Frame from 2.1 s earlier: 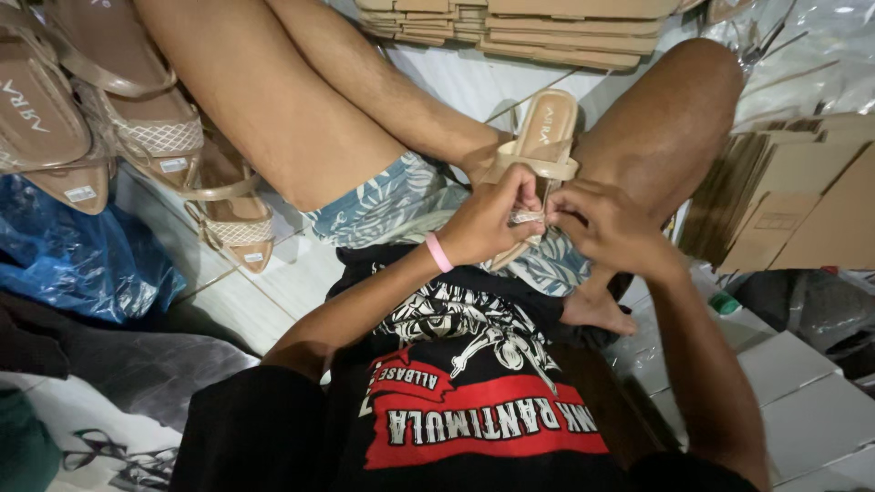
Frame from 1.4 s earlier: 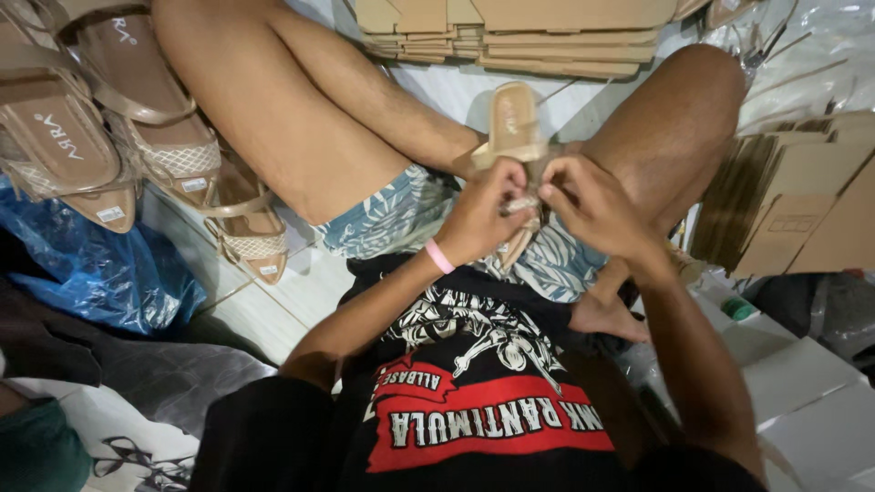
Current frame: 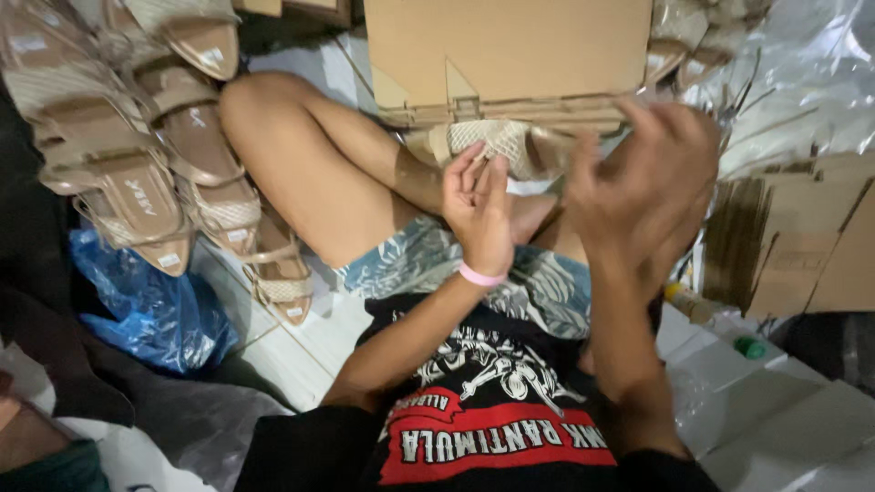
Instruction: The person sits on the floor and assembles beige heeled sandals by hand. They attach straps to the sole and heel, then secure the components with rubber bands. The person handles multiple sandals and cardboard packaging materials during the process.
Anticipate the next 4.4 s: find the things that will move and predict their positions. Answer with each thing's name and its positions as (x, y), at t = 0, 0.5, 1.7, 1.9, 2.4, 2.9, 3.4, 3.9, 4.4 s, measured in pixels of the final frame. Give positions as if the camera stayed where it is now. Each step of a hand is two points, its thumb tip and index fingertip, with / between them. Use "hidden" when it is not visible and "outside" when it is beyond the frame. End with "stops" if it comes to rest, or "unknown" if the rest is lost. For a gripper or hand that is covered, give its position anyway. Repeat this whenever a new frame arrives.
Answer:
beige sandal with woven band: (489, 148) (517, 129) (491, 159) (525, 182) (486, 185) (507, 108) (514, 123) (517, 123) (505, 128)
thin beige strap: hidden hidden (473, 125) (509, 135) (514, 140) (527, 54) (516, 70) (506, 88) (502, 95)
left hand: (501, 164)/(481, 144) (510, 215)/(496, 161) (497, 177)/(496, 171) (508, 166)/(509, 164) (495, 171)/(496, 162) (507, 78)/(513, 68) (510, 96)/(509, 86) (495, 113)/(495, 106) (489, 124)/(491, 115)
right hand: (588, 136)/(626, 114) (534, 170)/(554, 129) (517, 128)/(519, 84) (547, 146)/(554, 116) (526, 152)/(514, 139) (527, 50)/(529, 52) (504, 53)/(514, 43) (498, 51)/(504, 46) (514, 82)/(517, 73)

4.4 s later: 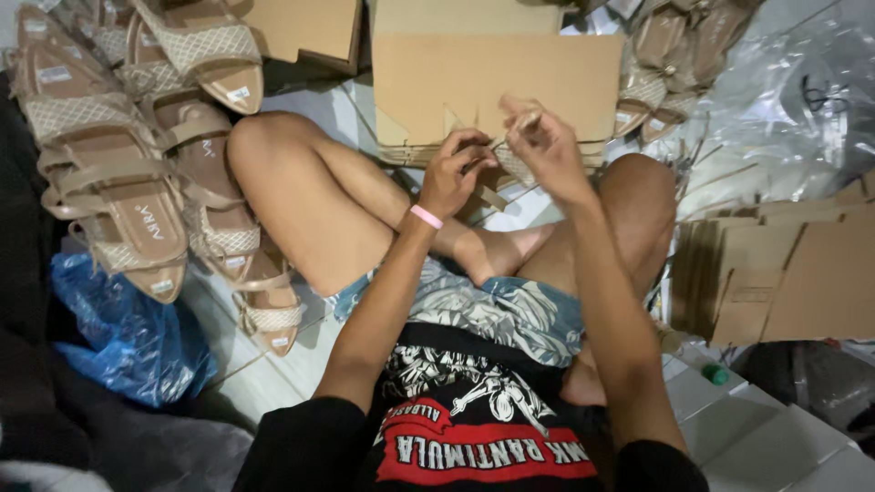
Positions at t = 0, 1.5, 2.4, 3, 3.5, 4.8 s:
thin beige strap: (500, 138) (499, 116) (519, 109) (515, 106) (504, 101) (497, 91)
left hand: (488, 162)/(490, 155) (489, 169)/(488, 166) (505, 142)/(498, 132) (508, 128)/(507, 126) (501, 124)/(501, 124) (501, 142)/(497, 145)
right hand: (512, 128)/(515, 120) (537, 113)/(509, 106) (504, 179)/(568, 141) (495, 174)/(508, 148) (519, 167)/(517, 152) (526, 174)/(527, 162)

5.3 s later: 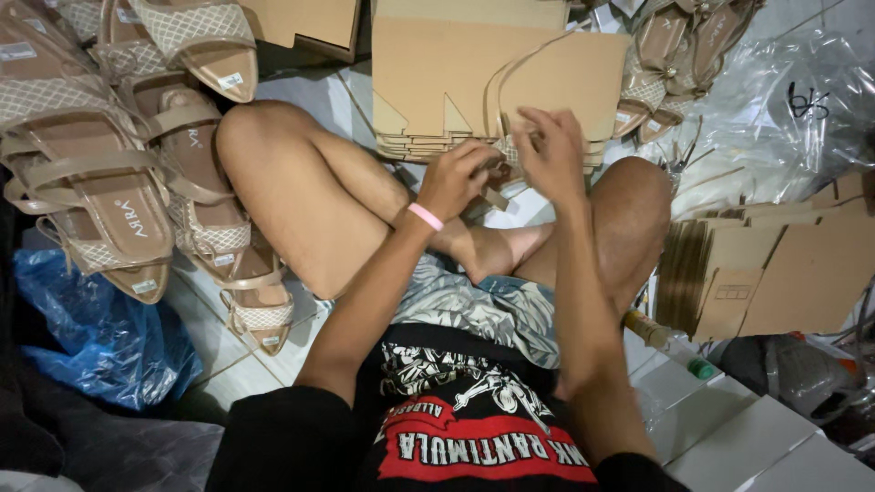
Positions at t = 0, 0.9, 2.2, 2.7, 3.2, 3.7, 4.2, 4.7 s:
thin beige strap: (498, 85) (566, 202) (527, 213) (502, 173) (486, 175) (486, 168) (486, 171) (499, 166)
left hand: (486, 173)/(495, 155) (501, 154)/(501, 147) (502, 143)/(501, 138) (502, 143)/(501, 140) (504, 147)/(507, 142) (497, 152)/(502, 144) (500, 153)/(498, 150) (499, 147)/(501, 140)
right hand: (518, 129)/(524, 112) (564, 133)/(556, 158) (552, 290)/(549, 278) (516, 209)/(511, 200) (489, 190)/(492, 191) (491, 179)/(493, 181) (493, 179)/(527, 147) (518, 164)/(523, 146)

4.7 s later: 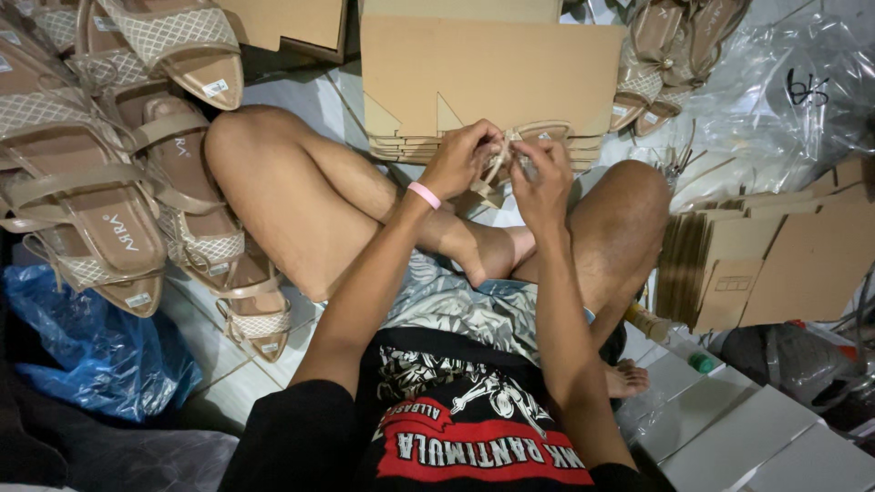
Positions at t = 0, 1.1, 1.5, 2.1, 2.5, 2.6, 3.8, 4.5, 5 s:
thin beige strap: (495, 164) (486, 145) (521, 178) (531, 161) (509, 153) (508, 155) (505, 159) (500, 142) (498, 141)
left hand: (494, 144)/(496, 137) (507, 148)/(507, 139) (494, 146)/(497, 141) (497, 145)/(496, 142) (502, 144)/(502, 142) (504, 143)/(502, 143) (500, 154)/(499, 144) (503, 142)/(489, 119) (507, 138)/(490, 110)
right hand: (514, 161)/(518, 143) (510, 159)/(512, 157) (550, 200)/(558, 199) (565, 213)/(578, 195) (518, 162)/(522, 155) (514, 167)/(521, 164) (515, 165)/(515, 156) (513, 159)/(510, 148) (510, 155)/(510, 145)

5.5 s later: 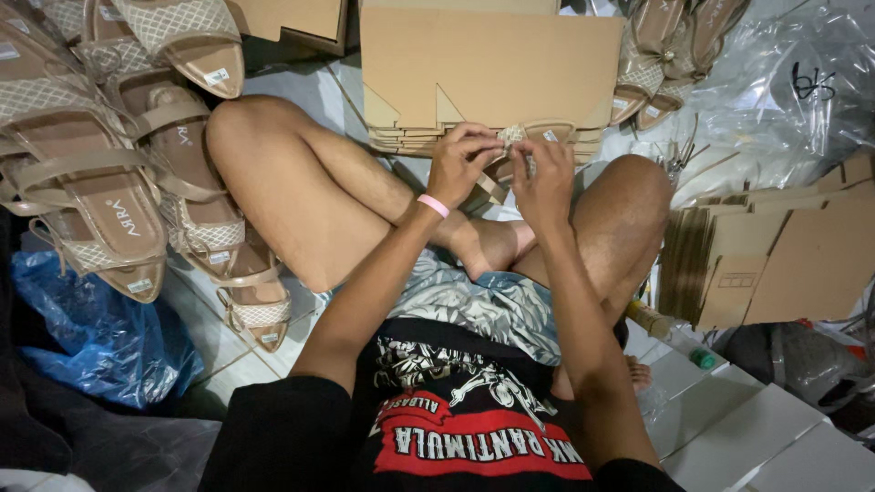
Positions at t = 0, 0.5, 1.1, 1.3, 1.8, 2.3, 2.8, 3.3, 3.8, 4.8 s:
left hand: (498, 152)/(503, 140) (505, 151)/(504, 141) (505, 141)/(500, 135) (505, 139)/(500, 133) (504, 140)/(497, 135) (499, 152)/(503, 140) (503, 142)/(500, 138) (506, 136)/(503, 134) (501, 154)/(500, 142) (501, 135)/(497, 137)

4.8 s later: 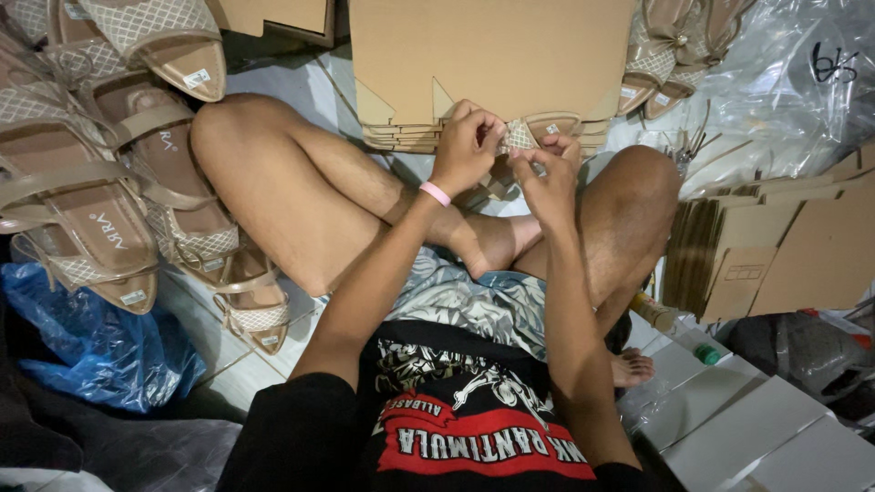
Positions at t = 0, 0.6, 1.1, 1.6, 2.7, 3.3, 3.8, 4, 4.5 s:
thin beige strap: (509, 145) (518, 146) (514, 137) (511, 142) (514, 151) (530, 186) (524, 181) (522, 191) (508, 179)
left hand: (504, 126)/(499, 127) (513, 140)/(505, 134) (509, 131)/(501, 129) (509, 128)/(502, 126) (510, 119)/(502, 122) (520, 176)/(523, 165) (506, 171)/(520, 153) (507, 168)/(516, 153) (515, 160)/(516, 145)
right hand: (513, 154)/(519, 155) (519, 160)/(531, 164) (507, 146)/(515, 135) (510, 159)/(525, 139) (518, 168)/(525, 171) (528, 196)/(528, 195) (525, 196)/(518, 187) (531, 183)/(516, 175) (526, 169)/(513, 165)

